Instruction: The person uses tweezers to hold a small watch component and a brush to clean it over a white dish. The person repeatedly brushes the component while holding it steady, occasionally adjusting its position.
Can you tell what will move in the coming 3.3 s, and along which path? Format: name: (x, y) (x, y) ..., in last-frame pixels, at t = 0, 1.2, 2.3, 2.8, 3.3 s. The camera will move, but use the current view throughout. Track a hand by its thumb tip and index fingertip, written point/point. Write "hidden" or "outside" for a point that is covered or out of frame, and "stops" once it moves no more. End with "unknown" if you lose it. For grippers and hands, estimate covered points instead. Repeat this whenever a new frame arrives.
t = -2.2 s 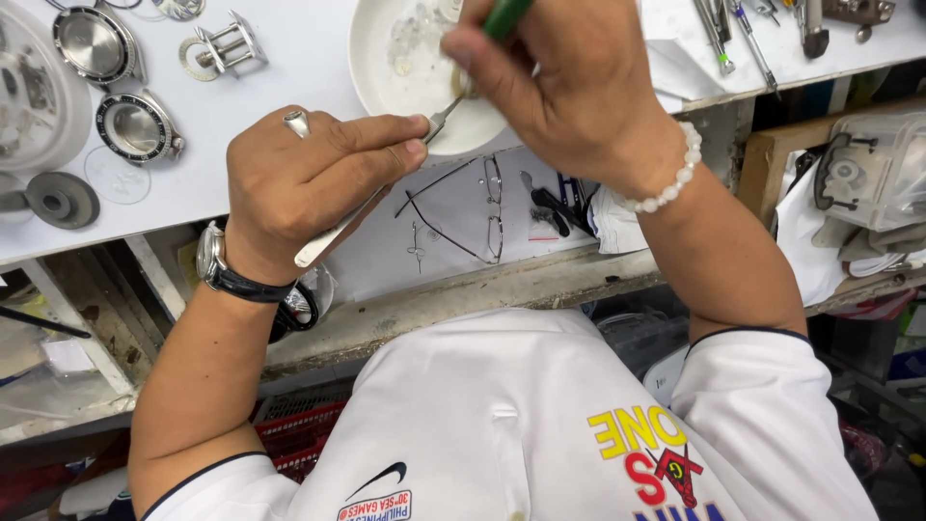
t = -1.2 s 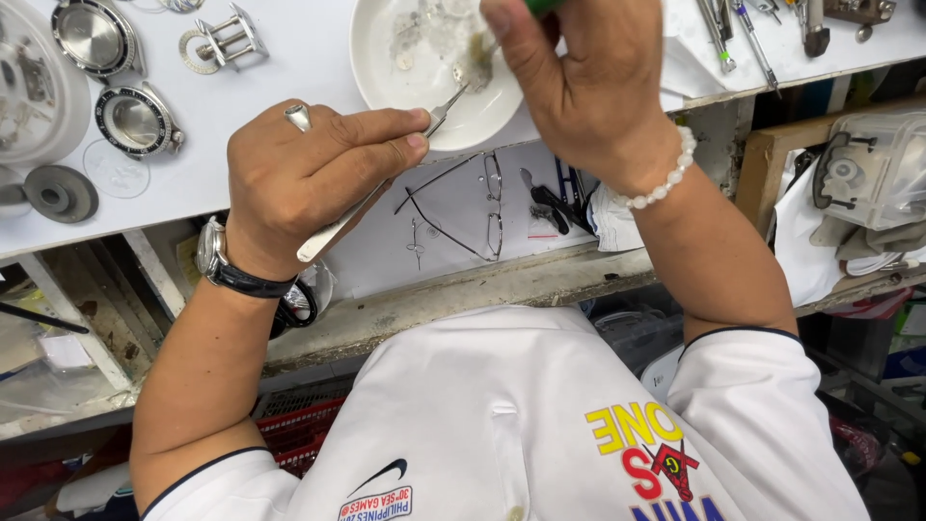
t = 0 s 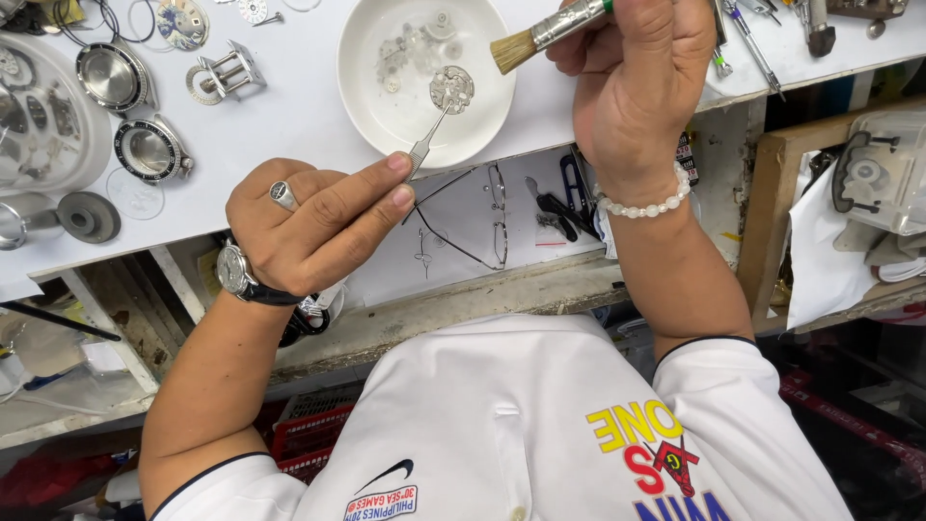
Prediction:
metal tweezers: (394, 188) (371, 197) (373, 202) (373, 202) (365, 205)
green-handled brush: (608, 6) (508, 22) (501, 57) (509, 60) outside
round silver watch movement plate: (451, 90) (438, 93) (444, 100) (446, 102) (437, 102)
left hand: (392, 188)/(399, 192) (397, 162)/(396, 166) (399, 155)/(398, 166) (401, 155)/(397, 166) (390, 161)/(388, 168)
right hand: outside/(603, 13) (464, 40)/(492, 59) (455, 60)/(470, 79) (466, 64)/(475, 83) outside

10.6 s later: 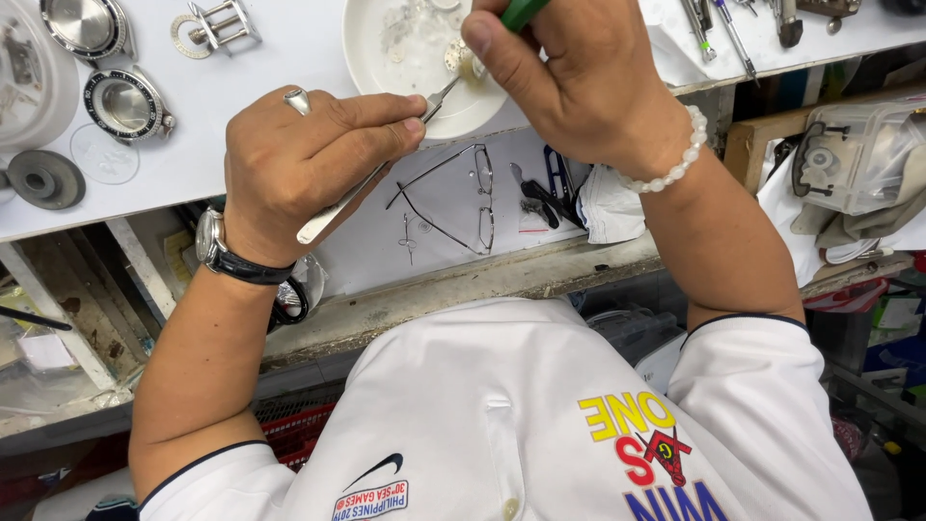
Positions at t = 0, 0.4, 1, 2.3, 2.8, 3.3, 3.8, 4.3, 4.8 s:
metal tweezers: (380, 165) (380, 163) (384, 165) (394, 157) (405, 161) (403, 158) (369, 161) (332, 149) (328, 153)
green-handled brush: (518, 13) (523, 7) (530, 0) outside outside outside outside (670, 4) outside
left hand: (412, 121)/(407, 129) (409, 119)/(407, 127) (405, 129)/(414, 135) (404, 128)/(419, 132) (393, 143)/(416, 155) (407, 133)/(422, 137) (406, 134)/(398, 128) (380, 112)/(371, 117) (370, 108)/(362, 120)

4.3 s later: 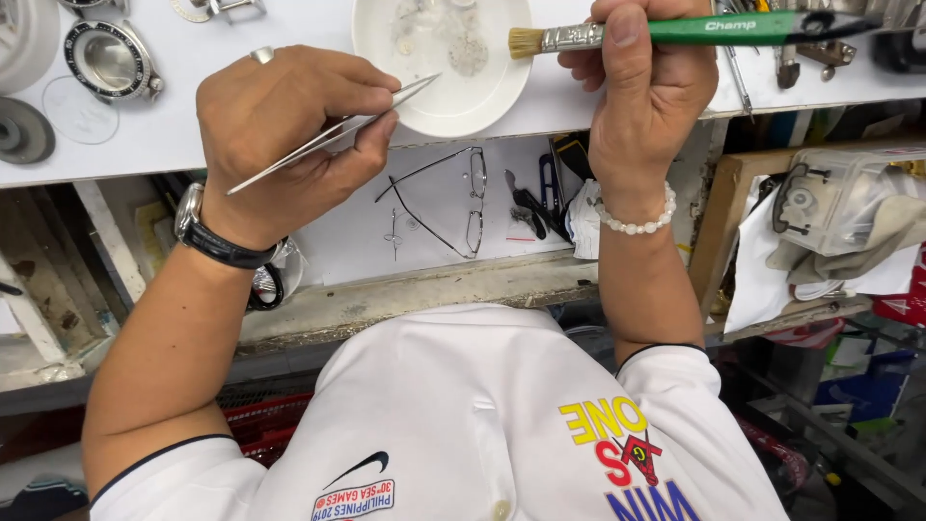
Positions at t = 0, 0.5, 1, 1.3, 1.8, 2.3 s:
metal tweezers: (333, 133) (328, 137) (325, 134) (327, 132) (340, 116) (325, 102)
green-handled brush: (686, 30) (706, 20) (691, 16) (704, 17) (665, 94) (816, 24)
left hand: (387, 101)/(376, 105) (376, 96)/(367, 107) (378, 96)/(364, 103) (379, 95)/(368, 102) (414, 106)/(390, 93) (383, 97)/(352, 66)
right hand: (633, 16)/(613, 17) (669, 3)/(638, 11) (639, 4)/(623, 10) outside/(640, 5) (627, 77)/(620, 55) (810, 27)/(717, 20)

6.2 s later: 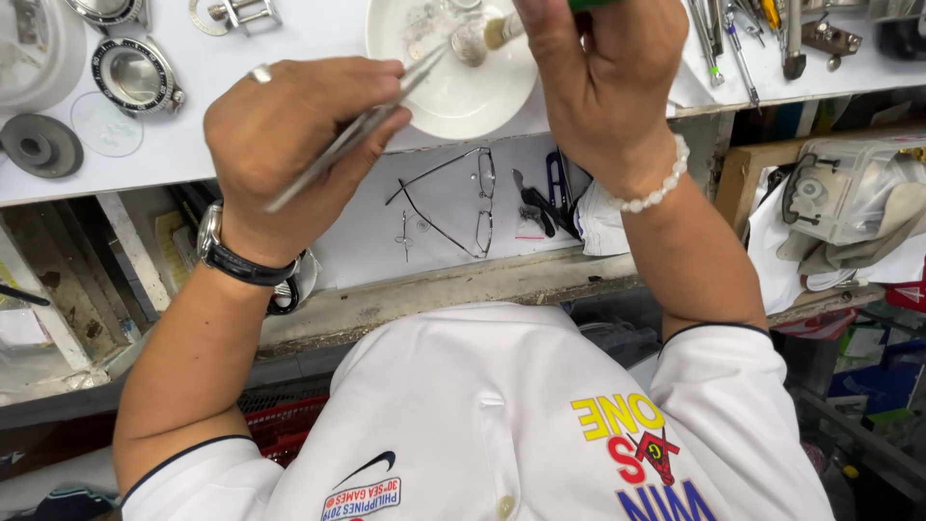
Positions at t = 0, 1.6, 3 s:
metal tweezers: (357, 129) (369, 137) (365, 149)

